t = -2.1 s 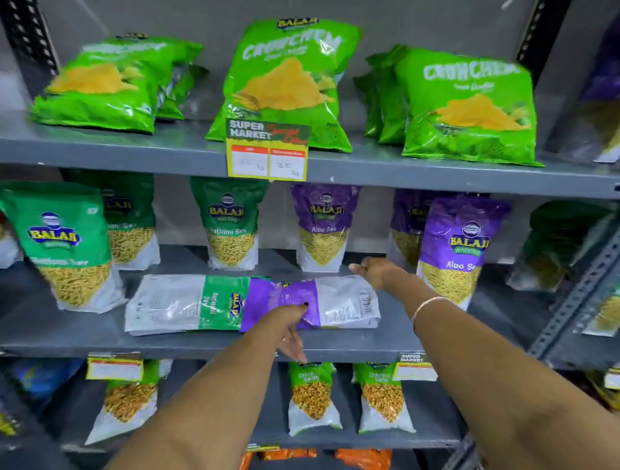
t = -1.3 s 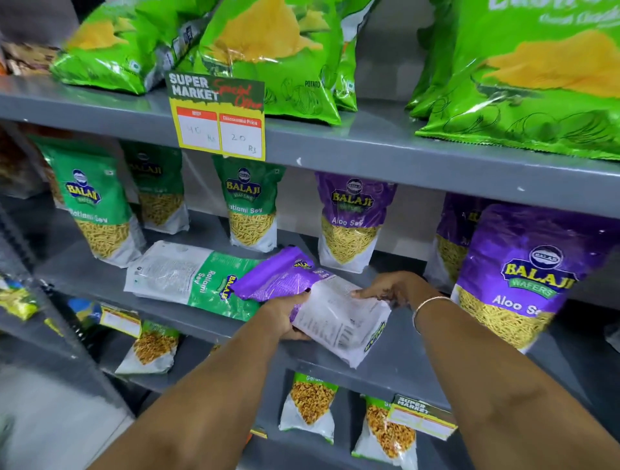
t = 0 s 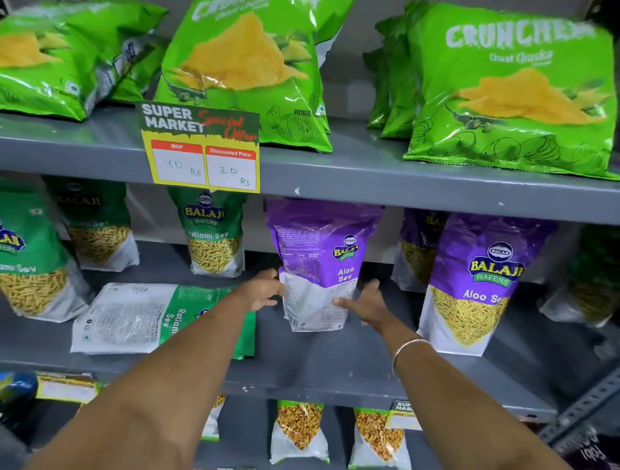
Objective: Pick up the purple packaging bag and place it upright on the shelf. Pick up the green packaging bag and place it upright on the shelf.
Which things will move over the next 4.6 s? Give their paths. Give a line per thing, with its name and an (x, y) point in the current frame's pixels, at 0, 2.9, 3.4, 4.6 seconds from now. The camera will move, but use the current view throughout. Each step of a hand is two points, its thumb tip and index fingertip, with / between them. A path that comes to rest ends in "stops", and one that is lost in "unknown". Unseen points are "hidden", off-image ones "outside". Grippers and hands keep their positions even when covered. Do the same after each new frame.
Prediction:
green Ratlami Sev bag: (163, 320) (153, 323) (164, 277) (165, 262)
left hand: (286, 290)/(289, 278) (144, 304)/(136, 301) (137, 299)/(153, 277) (138, 301)/(150, 283)
right hand: (332, 300)/(358, 289) (160, 317)/(172, 324) (159, 274)/(192, 266) (187, 305)/(197, 280)

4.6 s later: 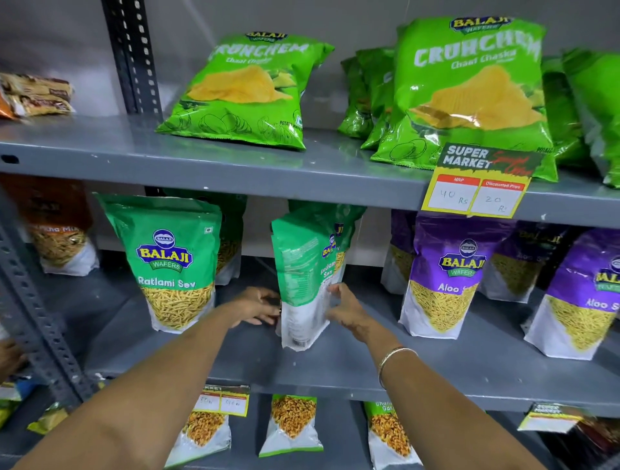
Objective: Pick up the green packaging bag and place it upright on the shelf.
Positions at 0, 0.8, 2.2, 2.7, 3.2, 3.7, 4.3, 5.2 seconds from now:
green Ratlami Sev bag: (310, 276) (324, 273) (323, 273) (323, 273) (323, 273) (323, 273) (326, 272) (327, 301)
green Ratlami Sev bag: (169, 264) (169, 264) (177, 264) (169, 280) (163, 289) (155, 294) stops
left hand: (281, 314)/(278, 296) (292, 311)/(283, 286) (158, 319)/(148, 301) (151, 337)/(145, 319) (145, 353)/(139, 327) (148, 394)/(126, 401) (311, 329)/(294, 304) (309, 362)/(290, 330)
right hand: (327, 316)/(327, 292) (337, 315)/(347, 290) (186, 319)/(214, 295) (168, 337)/(200, 306) (159, 351)/(191, 317) (218, 356)/(246, 347) (331, 331)/(339, 308) (335, 360)/(346, 329)

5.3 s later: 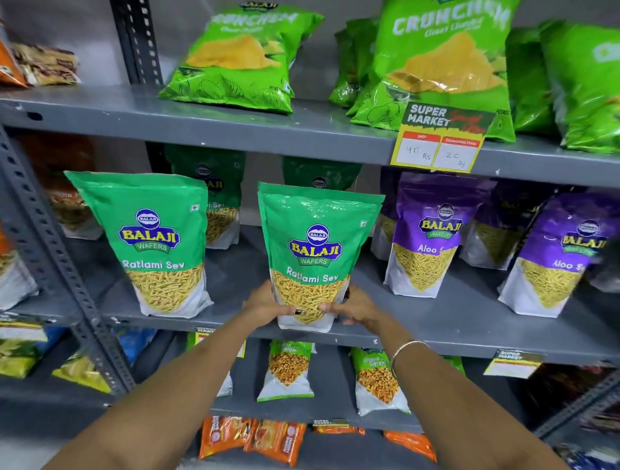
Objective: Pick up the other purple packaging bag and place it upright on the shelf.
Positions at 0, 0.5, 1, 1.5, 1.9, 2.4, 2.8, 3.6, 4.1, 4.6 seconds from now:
purple Aloo Sev bag: (431, 235) (431, 235) (426, 239) (433, 256) (448, 265) stops
purple Aloo Sev bag: (557, 255) (557, 255) (557, 255) (557, 255) (557, 255) (557, 255) (557, 255) (552, 265) (572, 277) (597, 280)
left hand: (298, 311)/(283, 285) (324, 353)/(305, 347) (419, 277)/(396, 262) (425, 304)/(401, 282) (437, 313)/(408, 291) (448, 316)/(408, 293) (519, 323)/(491, 292) (538, 313)/(537, 297) (561, 327)/(539, 310) (581, 302)/(535, 272)
right hand: (320, 307)/(332, 285) (381, 300)/(401, 287) (435, 286)/(434, 272) (439, 309)/(429, 295) (450, 322)/(447, 303) (451, 325)/(450, 306) (527, 305)/(542, 296) (567, 316)/(556, 294) (594, 334)/(583, 308) outside

